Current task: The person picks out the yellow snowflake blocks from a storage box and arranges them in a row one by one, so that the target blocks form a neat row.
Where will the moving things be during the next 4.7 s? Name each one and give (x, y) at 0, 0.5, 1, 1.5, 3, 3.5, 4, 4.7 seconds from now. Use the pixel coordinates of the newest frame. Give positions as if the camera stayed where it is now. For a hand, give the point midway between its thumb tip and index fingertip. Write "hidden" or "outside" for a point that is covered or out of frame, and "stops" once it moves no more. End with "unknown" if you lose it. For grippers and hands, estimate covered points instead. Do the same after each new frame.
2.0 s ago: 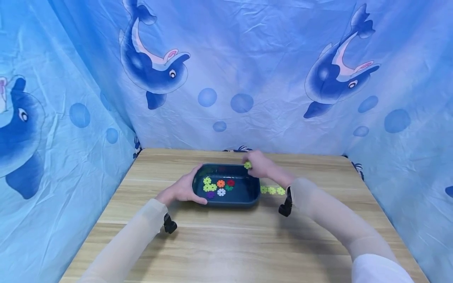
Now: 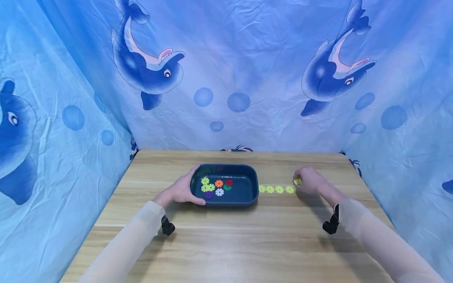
right hand: (294, 184) (294, 190) (292, 190) (291, 186) (227, 165) (212, 173) (205, 185) (204, 192)

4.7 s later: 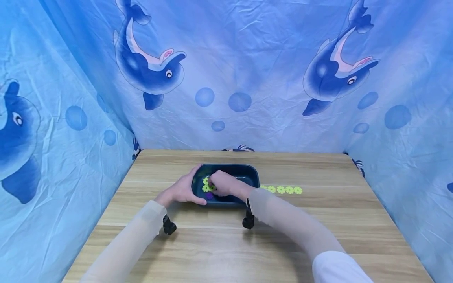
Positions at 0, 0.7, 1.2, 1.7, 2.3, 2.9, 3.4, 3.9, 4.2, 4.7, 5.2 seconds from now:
yellow snowflake block: (212, 187) (211, 189) (212, 188) (225, 180) (239, 170) (258, 166) (273, 169) (284, 172) (289, 173) (296, 176) (302, 181)
right hand: (206, 192) (204, 193) (204, 191) (217, 183) (232, 173) (252, 168) (268, 171) (277, 174) (283, 176) (290, 178) (296, 184)

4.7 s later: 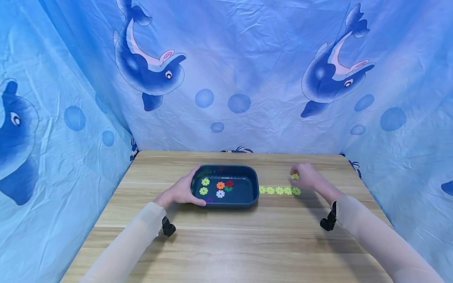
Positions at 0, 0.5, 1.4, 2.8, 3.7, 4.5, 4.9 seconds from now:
yellow snowflake block: (295, 177) (301, 182) (304, 189) stops
right hand: (289, 179) (295, 185) (300, 191) (295, 178) (266, 163) (235, 162) (223, 164)

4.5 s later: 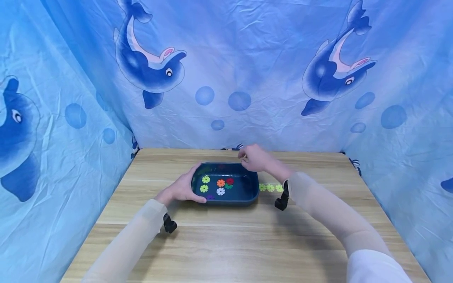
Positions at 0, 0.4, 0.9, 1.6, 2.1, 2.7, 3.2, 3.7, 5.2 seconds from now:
yellow snowflake block: (206, 179) (206, 179) (206, 179) (206, 179) (206, 181) (209, 182) (220, 173) (248, 163) (299, 168)
right hand: (236, 160) (223, 162) (207, 170) (201, 180) (202, 185) (203, 184) (214, 177) (242, 166) (293, 170)

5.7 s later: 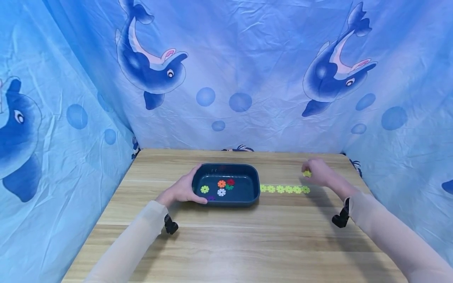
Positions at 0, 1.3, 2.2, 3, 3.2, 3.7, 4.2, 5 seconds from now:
yellow snowflake block: (306, 174) (313, 185) (313, 188) stops
right hand: (302, 176) (309, 188) (309, 192) (293, 174) (285, 170) (260, 164) (240, 168) (219, 175)

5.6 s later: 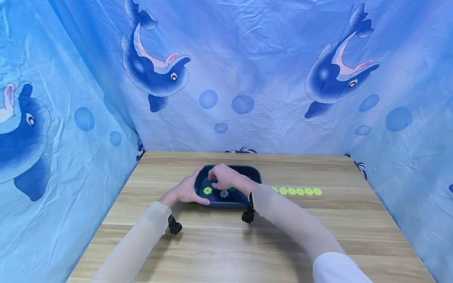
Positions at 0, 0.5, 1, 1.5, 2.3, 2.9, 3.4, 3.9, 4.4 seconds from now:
yellow snowflake block: (207, 190) (207, 191) (207, 191) (207, 190) (220, 174) (235, 165) (251, 160) (267, 159) (284, 161)
right hand: (205, 184) (201, 191) (201, 193) (200, 195) (213, 179) (228, 169) (245, 163) (262, 162) (281, 163)

